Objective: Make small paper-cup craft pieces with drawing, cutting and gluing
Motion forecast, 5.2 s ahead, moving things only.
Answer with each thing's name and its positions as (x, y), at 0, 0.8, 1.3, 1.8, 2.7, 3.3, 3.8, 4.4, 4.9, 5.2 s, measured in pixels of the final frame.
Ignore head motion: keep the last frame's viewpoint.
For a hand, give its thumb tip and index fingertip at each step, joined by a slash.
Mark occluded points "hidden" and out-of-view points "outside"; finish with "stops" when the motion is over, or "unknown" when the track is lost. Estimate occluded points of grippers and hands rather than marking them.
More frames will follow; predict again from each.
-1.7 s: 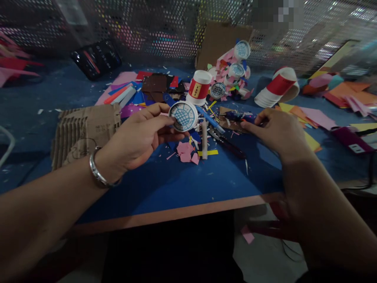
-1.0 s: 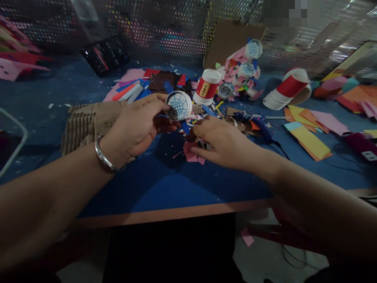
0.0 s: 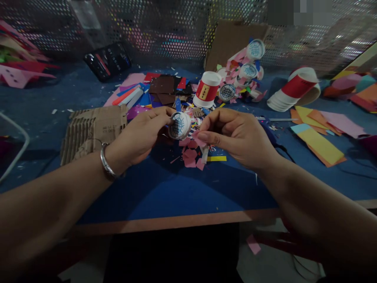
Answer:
white patterned cup base with blue stick: (179, 126) (179, 131) (181, 131) (183, 131) (180, 135) (183, 144) (184, 144) (186, 144) (186, 144) (183, 140)
small pink paper cutout: (200, 139) (197, 144) (196, 147) (198, 147) (205, 139) (200, 151) (200, 151) (201, 150) (202, 150) hidden
left hand: (174, 123)/(179, 122) (176, 128)/(182, 130) (177, 127)/(179, 132) (178, 125)/(184, 130) (180, 131)/(183, 133) (184, 135)/(192, 142) (184, 134)/(197, 139) (197, 137)/(199, 140) (201, 139)/(197, 140) (201, 135)/(197, 125)
right hand: (190, 136)/(202, 136) (192, 145)/(200, 141) (187, 148)/(197, 143) (189, 149)/(200, 141) (201, 139)/(204, 130) (197, 161)/(203, 136) (197, 159)/(203, 135) (200, 160)/(205, 135) (202, 158)/(205, 136) (203, 152)/(204, 130)

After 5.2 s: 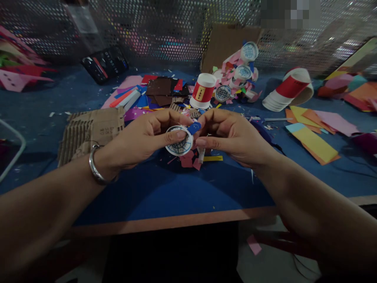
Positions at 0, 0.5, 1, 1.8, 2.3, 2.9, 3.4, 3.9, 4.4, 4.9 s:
white patterned cup base with blue stick: (178, 141) (179, 139) (185, 133) (186, 132) (187, 134) (184, 136) (185, 140) (184, 140) (183, 140) (181, 143)
dark blue hot glue gun: (258, 126) (258, 126) (258, 126) (251, 122) (258, 112) (244, 111) stops
left hand: (195, 135)/(192, 126) (192, 142)/(187, 108) (192, 141)/(185, 127) (187, 141)/(183, 134) (182, 140)/(185, 136) (176, 138)/(183, 139) (177, 140)/(185, 143) (176, 141)/(185, 143) (176, 141)/(184, 144) (177, 142)/(178, 146)
right hand: (196, 151)/(199, 131) (194, 137)/(197, 127) (192, 138)/(199, 125) (251, 131)/(262, 126) (256, 124)/(273, 117) (242, 131)/(265, 125) (240, 133)/(262, 136) (241, 134)/(262, 140) stops

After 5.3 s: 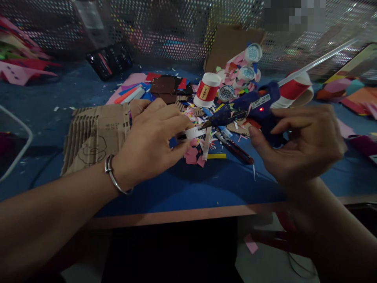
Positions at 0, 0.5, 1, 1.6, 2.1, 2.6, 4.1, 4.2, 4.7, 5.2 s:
white patterned cup base with blue stick: (191, 134) (194, 127) (194, 126) (193, 127) (191, 128) (191, 128) (186, 113) (184, 109) (181, 103) (182, 105)
dark blue hot glue gun: (251, 108) (256, 105) (257, 105) (256, 106) (255, 106) (255, 106) (253, 126) stops
left hand: (186, 135)/(187, 137) (184, 131)/(183, 133) (180, 131)/(180, 134) (181, 132)/(180, 135) (181, 132)/(179, 136) (186, 134)/(179, 137) (184, 120)/(184, 115) (184, 115)/(183, 109) (189, 107)/(181, 104) (187, 109)/(181, 104)
right hand: (248, 130)/(272, 134) (251, 127)/(273, 132) (253, 127)/(275, 132) (256, 126)/(276, 135) (257, 126)/(277, 135) (256, 126)/(276, 136) (212, 143)/(214, 144) (202, 143)/(204, 144) (197, 139)/(195, 141) (192, 143)/(193, 144)

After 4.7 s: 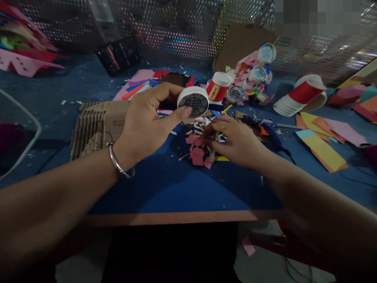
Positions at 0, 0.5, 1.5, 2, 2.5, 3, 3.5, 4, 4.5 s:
white patterned cup base with blue stick: (193, 102) (193, 104) (191, 107) (194, 114) (198, 126) (200, 135) stops
small pink paper cutout: hidden hidden (207, 133) (219, 129) (220, 125) (220, 132) stops
left hand: (202, 106)/(193, 103) (199, 109)/(192, 103) (199, 109)/(193, 104) (202, 118)/(195, 114) (203, 129)/(203, 121) (206, 138)/(204, 134) (206, 139)/(202, 138) (205, 141)/(201, 141) (210, 141)/(205, 138)
right hand: (205, 140)/(202, 142) (199, 143)/(199, 145) (209, 134)/(208, 135) (212, 125)/(219, 131) (217, 122)/(224, 125) (217, 134)/(221, 134) (215, 137)/(216, 135) (215, 140)/(216, 136) (216, 137)/(213, 131)

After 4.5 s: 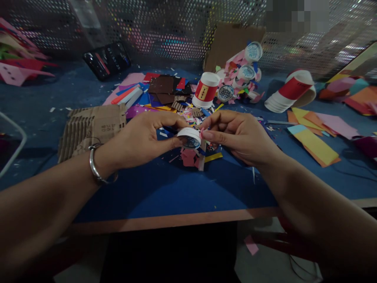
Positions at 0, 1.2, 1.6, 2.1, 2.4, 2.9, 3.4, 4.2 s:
white patterned cup base with blue stick: (188, 138) (186, 135) (185, 133) (185, 140) (185, 144) (187, 145) (186, 139) (186, 127)
small pink paper cutout: (203, 134) (205, 128) (206, 128) (194, 138) (193, 140) (195, 141) (191, 130) (197, 119)
left hand: (196, 142)/(192, 139) (185, 138)/(183, 136) (183, 137)/(183, 136) (183, 143)/(184, 142) (183, 146)/(184, 146) (184, 147)/(185, 149) (187, 142)/(185, 142) (189, 132)/(183, 127)
right hand: (200, 138)/(201, 132) (202, 129)/(206, 123) (202, 129)/(209, 124) (189, 142)/(197, 139) (186, 146)/(196, 144) (191, 150)/(194, 135) (198, 145)/(186, 135) (206, 137)/(195, 122)

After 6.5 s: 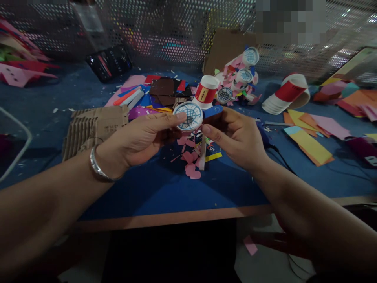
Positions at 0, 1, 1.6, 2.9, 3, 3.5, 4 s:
white patterned cup base with blue stick: (188, 116) (185, 115) (183, 127) (183, 126) (184, 127) (187, 130) (190, 135)
small pink paper cutout: hidden hidden (172, 118) (185, 111) (186, 111) (189, 116) (198, 128)
left hand: (195, 116)/(190, 118) (196, 127)/(182, 117) (203, 136)/(180, 125) (194, 122)/(173, 103) (194, 123)/(175, 103) (198, 130)/(179, 104) (191, 145)/(195, 119)
right hand: (198, 132)/(201, 129) (196, 130)/(199, 121) (190, 139)/(196, 136) (197, 136)/(201, 141) (198, 137)/(202, 141) (197, 134)/(201, 133) (198, 135)/(200, 125)

